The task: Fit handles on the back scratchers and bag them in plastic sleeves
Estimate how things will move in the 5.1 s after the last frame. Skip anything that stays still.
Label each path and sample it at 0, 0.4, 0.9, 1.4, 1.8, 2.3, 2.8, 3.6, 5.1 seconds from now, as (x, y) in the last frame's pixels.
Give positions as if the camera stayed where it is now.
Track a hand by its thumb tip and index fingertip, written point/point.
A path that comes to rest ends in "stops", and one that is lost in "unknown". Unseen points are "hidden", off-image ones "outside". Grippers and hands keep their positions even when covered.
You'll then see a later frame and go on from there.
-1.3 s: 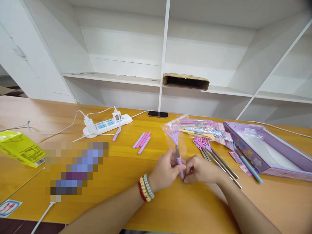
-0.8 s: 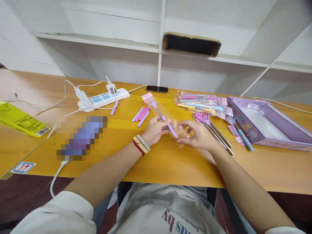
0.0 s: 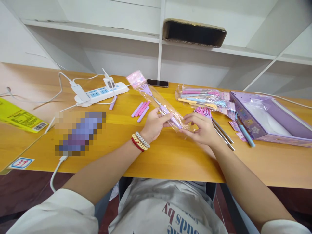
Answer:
purple back scratcher with handle: (162, 108) (162, 109) (183, 112) (210, 110) (168, 101) (199, 115) (213, 122) (206, 121) (220, 99)
clear plastic sleeve with pink header: (157, 103) (154, 102) (147, 104) (165, 121) (167, 110) (167, 110) (167, 110) (167, 110) (168, 115)
left hand: (173, 114)/(169, 112) (171, 111)/(167, 111) (157, 100)/(157, 103) (170, 114)/(165, 117) (172, 97)/(176, 98) (192, 125)/(192, 123) (198, 131)/(190, 133) (197, 129)/(189, 132) (171, 132)/(169, 123)
right hand: (183, 131)/(183, 125) (180, 130)/(181, 129) (210, 122)/(209, 122) (248, 104)/(243, 104) (192, 119)/(195, 119) (218, 103)/(211, 107) (304, 100)/(252, 116) (232, 102)/(232, 115) (214, 98)/(211, 101)

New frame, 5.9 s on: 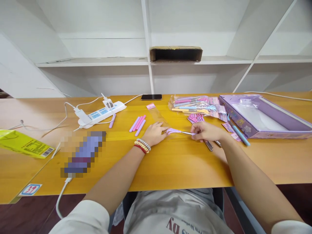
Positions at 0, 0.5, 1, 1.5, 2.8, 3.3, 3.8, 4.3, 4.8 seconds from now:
purple back scratcher with handle: (191, 134) (193, 133) (191, 133) (190, 135) (186, 134) (179, 133) (177, 133) (176, 132) (168, 135)
clear plastic sleeve with pink header: (158, 118) (155, 117) (153, 118) (151, 119) (154, 115) (160, 115) (161, 118) (162, 120) (156, 118)
left hand: (170, 133)/(169, 128) (168, 129)/(168, 131) (167, 130)/(166, 131) (167, 130)/(167, 132) (163, 121)/(164, 124) (162, 118)/(164, 118) (167, 122)/(161, 117) (166, 118)/(165, 120) (158, 114)/(159, 116)
right hand: (193, 139)/(193, 136) (196, 137)/(196, 135) (193, 138)/(194, 135) (193, 140)/(194, 137) (188, 137)/(189, 136) (180, 136)/(182, 136) (176, 137)/(180, 136) (174, 137)/(178, 133) (187, 163)/(170, 138)

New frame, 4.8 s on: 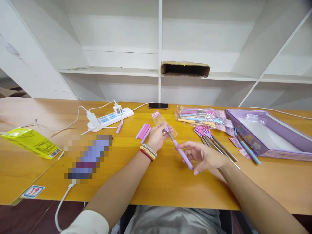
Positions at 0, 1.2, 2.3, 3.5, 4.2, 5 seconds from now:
purple back scratcher with handle: (177, 146) (174, 136) (174, 136) (185, 125) (188, 125) (200, 138)
clear plastic sleeve with pink header: (165, 127) (171, 130) (170, 132) (184, 121) (189, 117) (204, 134)
left hand: (167, 123)/(167, 126) (179, 133)/(178, 135) (178, 133)/(180, 142) (191, 139)/(188, 141) (190, 140)/(188, 143) (183, 165)/(185, 158)
right hand: (197, 178)/(179, 149) (183, 157)/(182, 143) (186, 155)/(185, 151) (186, 153)/(186, 148) (188, 149)/(188, 149) (209, 124)/(214, 121)

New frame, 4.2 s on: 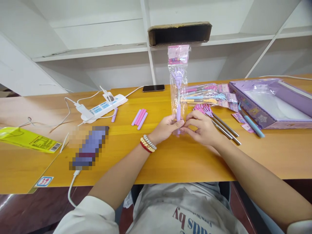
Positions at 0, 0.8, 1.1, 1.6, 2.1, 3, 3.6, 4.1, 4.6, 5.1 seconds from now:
purple back scratcher with handle: (179, 103) (189, 121) (185, 111) (178, 105) (177, 107) (195, 86) (200, 86) (196, 87) stops
clear plastic sleeve with pink header: (179, 92) (193, 116) (191, 109) (184, 105) (184, 107) (200, 87) (203, 86) (200, 87) stops
left hand: (185, 121)/(184, 124) (179, 147)/(181, 139) (171, 126)/(168, 120) (161, 113)/(155, 109) (160, 110)/(154, 106) (177, 90)/(174, 88) (186, 88)/(186, 87) (192, 90)/(189, 91) (197, 88)/(189, 88) (198, 93)/(190, 88)
right hand: (184, 130)/(184, 130) (207, 100)/(213, 97) (217, 95)/(215, 98) (209, 101)/(216, 91) (209, 102)/(211, 101) (220, 87)/(221, 83) (220, 87)/(217, 87) (217, 81)/(216, 89) (208, 88)/(210, 89) (204, 86)/(211, 87)

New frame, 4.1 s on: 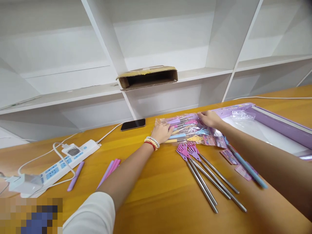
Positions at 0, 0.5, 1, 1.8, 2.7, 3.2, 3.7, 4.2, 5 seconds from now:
purple tube handle: (106, 173) (106, 173) (106, 173) (106, 173) (113, 168) (126, 178) (128, 186) (130, 178) (139, 172)
left hand: (174, 128)/(172, 126) (179, 124)/(172, 122) (181, 130)/(173, 122) (107, 180)/(109, 178) (100, 183)/(108, 178) (113, 193)/(116, 180) (126, 188)/(129, 178) (130, 190)/(132, 181) (140, 184)/(140, 176)
right hand: (198, 115)/(199, 121) (191, 122)/(194, 121) (187, 121)/(195, 118) (149, 159)/(150, 153) (140, 184)/(141, 172) (127, 196)/(131, 175) (114, 220)/(113, 207) (147, 184)/(144, 177) (210, 165)/(219, 171)

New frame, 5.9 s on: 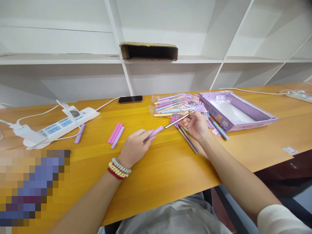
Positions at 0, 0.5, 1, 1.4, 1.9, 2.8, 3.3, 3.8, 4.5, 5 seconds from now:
purple tube handle: (153, 134) (157, 137) (122, 128) (67, 119) (80, 126) (92, 125) (29, 128) (121, 129) (80, 121) (44, 124)
telescopic metal back scratcher with purple claw: (183, 118) (178, 128) (165, 117) (162, 105) (161, 113) (162, 112) (150, 114) (164, 120) (161, 114) (160, 115)
left hand: (154, 138)/(155, 132) (159, 140)/(158, 134) (123, 129)/(128, 129) (71, 120)/(77, 118) (100, 122)/(101, 122) (105, 122)/(107, 123) (62, 116)/(60, 124) (135, 127)/(134, 130) (105, 121)/(106, 121) (75, 119)/(75, 123)
right hand: (190, 114)/(191, 112) (178, 121)/(179, 127) (211, 96)/(207, 109) (251, 90)/(251, 98) (223, 98)/(220, 103) (221, 95)/(215, 97) (246, 99)/(241, 101) (199, 104)/(192, 110) (217, 100)/(210, 101) (243, 102)/(238, 100)

